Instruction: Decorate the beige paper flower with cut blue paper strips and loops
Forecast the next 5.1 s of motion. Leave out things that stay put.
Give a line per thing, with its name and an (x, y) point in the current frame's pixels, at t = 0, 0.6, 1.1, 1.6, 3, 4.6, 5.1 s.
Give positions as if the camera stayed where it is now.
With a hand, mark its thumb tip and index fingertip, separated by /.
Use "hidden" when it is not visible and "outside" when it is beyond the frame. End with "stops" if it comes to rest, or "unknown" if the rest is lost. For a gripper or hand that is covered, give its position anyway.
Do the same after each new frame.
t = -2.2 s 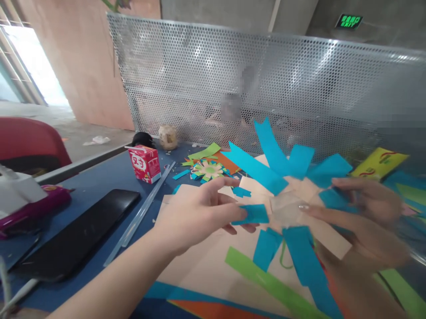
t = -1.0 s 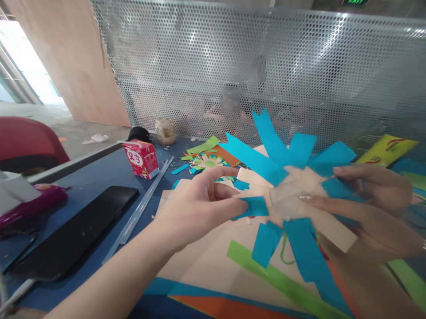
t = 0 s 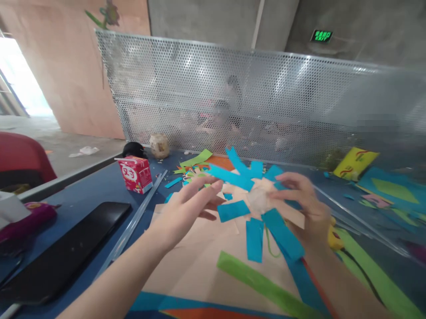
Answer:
beige and blue paper flower: (260, 200) (243, 194) (237, 202) (235, 201) (235, 202) (271, 175) (280, 172)
right hand: (272, 198)/(270, 196) (255, 199)/(253, 196) (249, 202)/(244, 199) (247, 202)/(246, 200) (249, 203)/(245, 200) (277, 184)/(278, 181) (285, 180)/(292, 182)

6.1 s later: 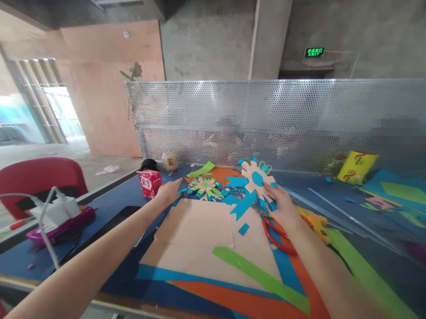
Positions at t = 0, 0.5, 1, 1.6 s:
beige and blue paper flower: (257, 179) (255, 179) (252, 182) (243, 187)
short blue paper strip: (183, 189) (185, 189) (184, 183) (210, 185)
left hand: (181, 191)/(181, 184) (186, 191)/(185, 184) (185, 174)/(186, 175) (215, 188)/(215, 189)
right hand: (263, 183)/(267, 183) (262, 185)/(264, 182) (259, 186)/(259, 183) (252, 191)/(253, 188)

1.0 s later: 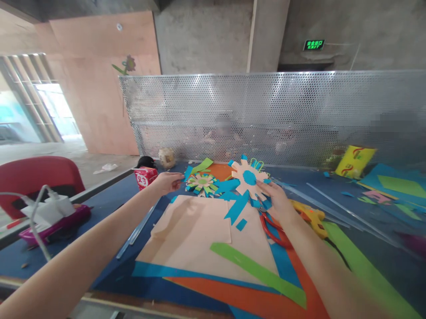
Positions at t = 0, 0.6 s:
beige and blue paper flower: (249, 178) (240, 183)
short blue paper strip: (181, 180) (206, 181)
left hand: (182, 171)/(183, 172) (212, 184)/(211, 185)
right hand: (256, 182)/(256, 179) (248, 187)/(250, 184)

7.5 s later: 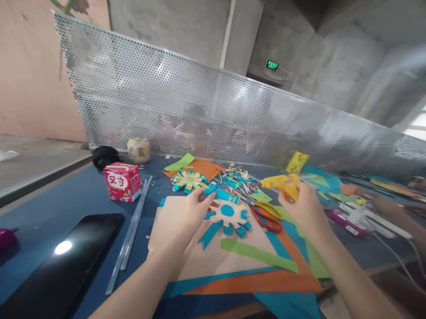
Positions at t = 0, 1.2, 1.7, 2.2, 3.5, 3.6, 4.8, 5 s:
yellow hot glue gun: hidden (265, 200) (265, 200) (266, 200) (275, 199) (288, 199) (294, 210) (294, 210)
short blue paper strip: (210, 191) (222, 198) (222, 198) (222, 198) (225, 197) (225, 198) (214, 192) (219, 198)
left hand: (218, 192)/(214, 197) (221, 196)/(215, 201) (221, 196)/(214, 201) (222, 196)/(215, 201) (226, 198)/(217, 198) (225, 199)/(216, 198) (213, 192)/(208, 192) (224, 199)/(218, 200)

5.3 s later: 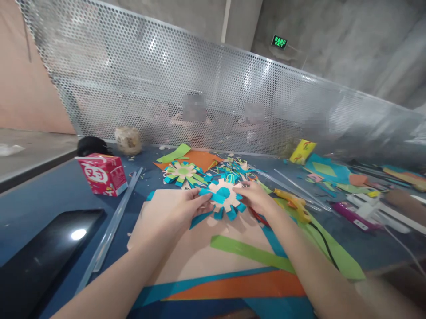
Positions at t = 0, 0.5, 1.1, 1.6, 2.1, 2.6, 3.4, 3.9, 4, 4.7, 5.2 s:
beige and blue paper flower: (224, 193) (220, 190) (229, 177) (231, 178) (233, 179) (232, 178) (231, 180) (231, 178) (230, 179) (227, 180) (226, 181)
short blue paper strip: (209, 192) (207, 193) (179, 171) (196, 181) (197, 182) (197, 183) (198, 181) (196, 183) (194, 182) (193, 184) (192, 185)
left hand: (214, 194)/(208, 194) (218, 195)/(214, 195) (182, 169)/(177, 172) (204, 179)/(201, 179) (202, 179)/(195, 181) (205, 181)/(200, 184) (201, 179)/(198, 178) (207, 185)/(202, 177) (207, 185)/(202, 178) (208, 187)/(203, 177) (208, 189)/(201, 180)
right hand: (233, 188)/(239, 182) (226, 191)/(226, 188) (242, 183)/(245, 180) unknown

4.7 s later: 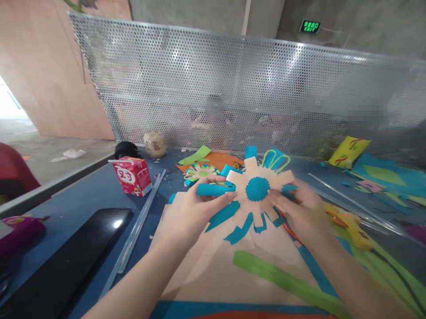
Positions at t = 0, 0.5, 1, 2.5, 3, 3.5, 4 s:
beige and blue paper flower: (257, 189) (256, 190) (256, 190) (289, 224) (287, 219) (282, 213) (264, 191)
short blue paper strip: (214, 190) (214, 191) (213, 191) (232, 231) (231, 228) (254, 216) hidden
left hand: (232, 194)/(225, 182) (231, 196)/(223, 185) (233, 193)/(224, 184) (235, 235)/(257, 236) (234, 229)/(255, 233) (246, 225)/(267, 227) unknown
right hand: (268, 191)/(270, 182) (268, 189)/(268, 181) (269, 191)/(270, 181) (310, 212)/(304, 218) (301, 207)/(299, 211) (292, 203)/(294, 201) (277, 194)/(279, 189)

